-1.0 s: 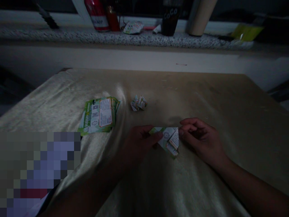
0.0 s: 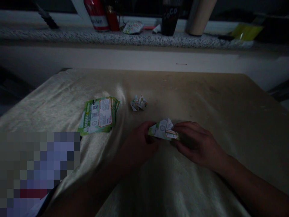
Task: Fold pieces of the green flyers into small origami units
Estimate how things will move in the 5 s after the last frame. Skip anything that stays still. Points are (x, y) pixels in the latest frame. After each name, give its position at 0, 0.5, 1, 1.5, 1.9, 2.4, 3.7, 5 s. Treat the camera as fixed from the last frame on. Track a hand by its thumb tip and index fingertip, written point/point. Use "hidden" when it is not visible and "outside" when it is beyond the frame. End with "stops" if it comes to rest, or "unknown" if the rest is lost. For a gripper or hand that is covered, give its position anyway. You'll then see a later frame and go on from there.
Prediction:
folded green and white flyer piece: (164, 131) (163, 135) (161, 137) stops
left hand: (160, 143)/(158, 126) (156, 141)/(156, 133) (153, 146)/(155, 145) (153, 146)/(156, 149) (154, 143)/(155, 143) (153, 142)/(153, 143) (154, 142)/(155, 139) (154, 140)/(154, 138)
right hand: (176, 142)/(172, 131) (171, 144)/(169, 135) (170, 146)/(163, 142) (171, 148)/(162, 144) (170, 143)/(167, 139) (169, 139)/(165, 135) (169, 140)/(167, 133) (168, 139)/(167, 132)

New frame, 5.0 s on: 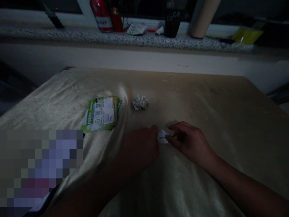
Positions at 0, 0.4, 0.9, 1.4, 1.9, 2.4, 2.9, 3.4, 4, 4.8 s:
left hand: (155, 139)/(155, 137) (156, 141)/(161, 138) (156, 141)/(161, 138) (157, 140)/(160, 140) (160, 140)/(160, 141) (163, 141)/(159, 135) (155, 140)/(157, 129) (147, 141)/(153, 128) (148, 142)/(153, 142) (168, 161)/(171, 146)
right hand: (169, 138)/(168, 131) (166, 140)/(167, 130) (168, 140)/(167, 130) (178, 139)/(176, 131) (171, 140)/(172, 141) (171, 140)/(171, 140) (170, 140)/(171, 140) (170, 140)/(171, 140) (172, 140)/(173, 139) (174, 140)/(172, 139)

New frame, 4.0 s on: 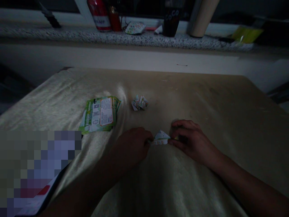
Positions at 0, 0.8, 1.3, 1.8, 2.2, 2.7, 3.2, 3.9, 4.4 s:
left hand: (148, 142)/(153, 143) (167, 162)/(171, 147) (171, 165)/(171, 151) (172, 165)/(171, 151) (171, 165)/(171, 152) (172, 167)/(170, 157) (172, 165)/(171, 150) (165, 160)/(167, 154) (157, 134)/(158, 135)
right hand: (171, 140)/(172, 140) (173, 140)/(172, 140) (166, 138)/(162, 132) (167, 135)/(164, 132) (163, 134)/(162, 133) (166, 129)/(163, 131) (164, 134)/(160, 133) (164, 132)/(163, 136) (165, 133)/(165, 133)

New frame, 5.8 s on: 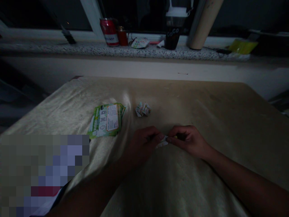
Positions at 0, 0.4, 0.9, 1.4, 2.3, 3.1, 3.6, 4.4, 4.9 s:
folded green and white flyer piece: (163, 142) (163, 139) (165, 138) (161, 135) (161, 130) (155, 130) (155, 132) (158, 134) (159, 129)
left hand: (163, 136)/(161, 144) (163, 136)/(162, 140) (165, 138)/(164, 142) (165, 138)/(162, 138) (159, 135)/(155, 120) (164, 137)/(163, 144) (164, 138)/(162, 143) (168, 144)/(166, 150) (167, 142)/(167, 146)
right hand: (167, 141)/(169, 142) (167, 139)/(168, 140) (168, 137)/(170, 140) (169, 137)/(170, 138) (175, 137)/(174, 134) (169, 143)/(168, 137) (167, 142)/(168, 143) (169, 148)/(174, 158) (171, 143)/(173, 156)

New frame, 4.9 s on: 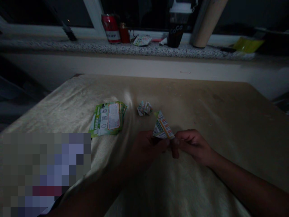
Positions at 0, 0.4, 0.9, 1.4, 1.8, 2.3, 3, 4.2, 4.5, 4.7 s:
folded green and white flyer piece: (162, 128) (160, 128) (160, 128) (165, 133) (169, 141) (162, 154) (157, 156) (153, 162) (159, 158) (161, 147)
left hand: (170, 141)/(170, 146) (168, 140)/(166, 145) (167, 139)/(164, 145) (169, 148)/(163, 154) (172, 148)/(169, 147) (168, 142)/(167, 147) (168, 147)/(167, 147) (170, 154)/(168, 156) (170, 151)/(168, 153) (169, 147)/(168, 151)
right hand: (174, 142)/(176, 155) (173, 142)/(175, 148) (170, 141)/(174, 148) (171, 145)/(172, 147) (174, 136)/(177, 141) (172, 143)/(170, 141) (173, 153)/(166, 148) (176, 163)/(171, 161) (178, 152)/(177, 154) (175, 146)/(178, 150)

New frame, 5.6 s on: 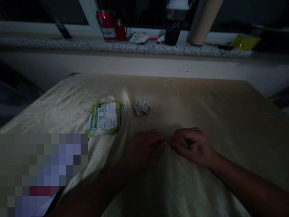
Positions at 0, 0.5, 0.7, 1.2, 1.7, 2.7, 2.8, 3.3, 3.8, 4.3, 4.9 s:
folded green and white flyer piece: (159, 144) (160, 142) (159, 144) (159, 143) (159, 144) (165, 134) (165, 133) (167, 128) (166, 132) (163, 134) (164, 134)
left hand: (167, 143)/(167, 148) (166, 141)/(165, 149) (167, 143)/(166, 148) (166, 143)/(166, 148) (167, 145)/(166, 150) (161, 132)/(162, 134) (161, 132)/(161, 129) (161, 135)/(156, 134) (159, 135)/(159, 136) (159, 139)/(159, 132) (161, 139)/(159, 132)
right hand: (171, 144)/(175, 148) (173, 140)/(174, 142) (172, 142)/(176, 144) (171, 141)/(174, 143) (172, 143)/(176, 147) (178, 131)/(178, 130) (177, 133)/(178, 132) (181, 128)/(181, 128) (175, 132)/(177, 134) (173, 133)/(174, 134) (173, 134)/(173, 135)

